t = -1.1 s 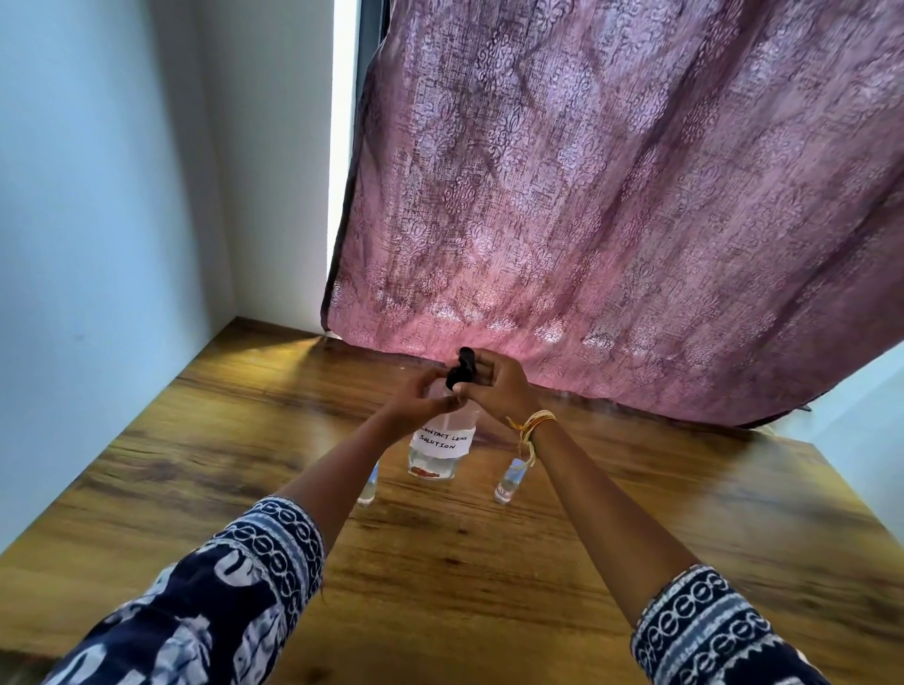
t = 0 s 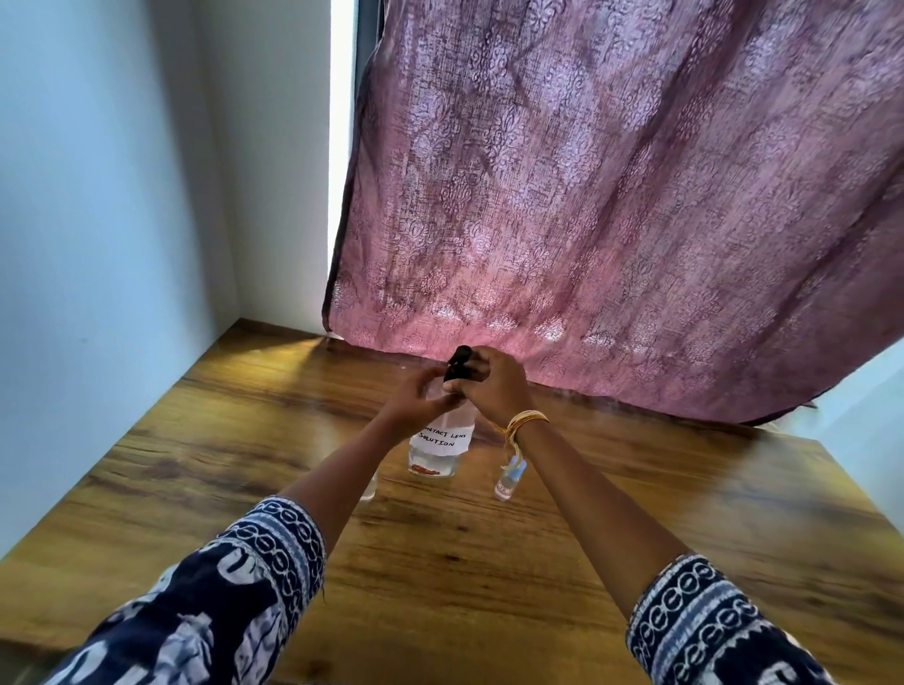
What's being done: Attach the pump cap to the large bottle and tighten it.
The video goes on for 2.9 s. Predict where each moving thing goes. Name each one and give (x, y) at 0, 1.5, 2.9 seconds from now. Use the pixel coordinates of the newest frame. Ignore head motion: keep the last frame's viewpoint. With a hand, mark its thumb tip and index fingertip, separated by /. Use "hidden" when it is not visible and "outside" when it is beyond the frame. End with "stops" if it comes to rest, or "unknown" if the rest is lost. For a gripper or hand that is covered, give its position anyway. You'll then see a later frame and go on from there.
small clear bottle with blue cap: (370, 484) (374, 460) (477, 462)
left hand: (463, 398)/(455, 376) (364, 470)/(374, 453) (467, 480)/(462, 462)
right hand: (446, 388)/(458, 362) (448, 420)/(457, 370) (498, 483)/(506, 471)

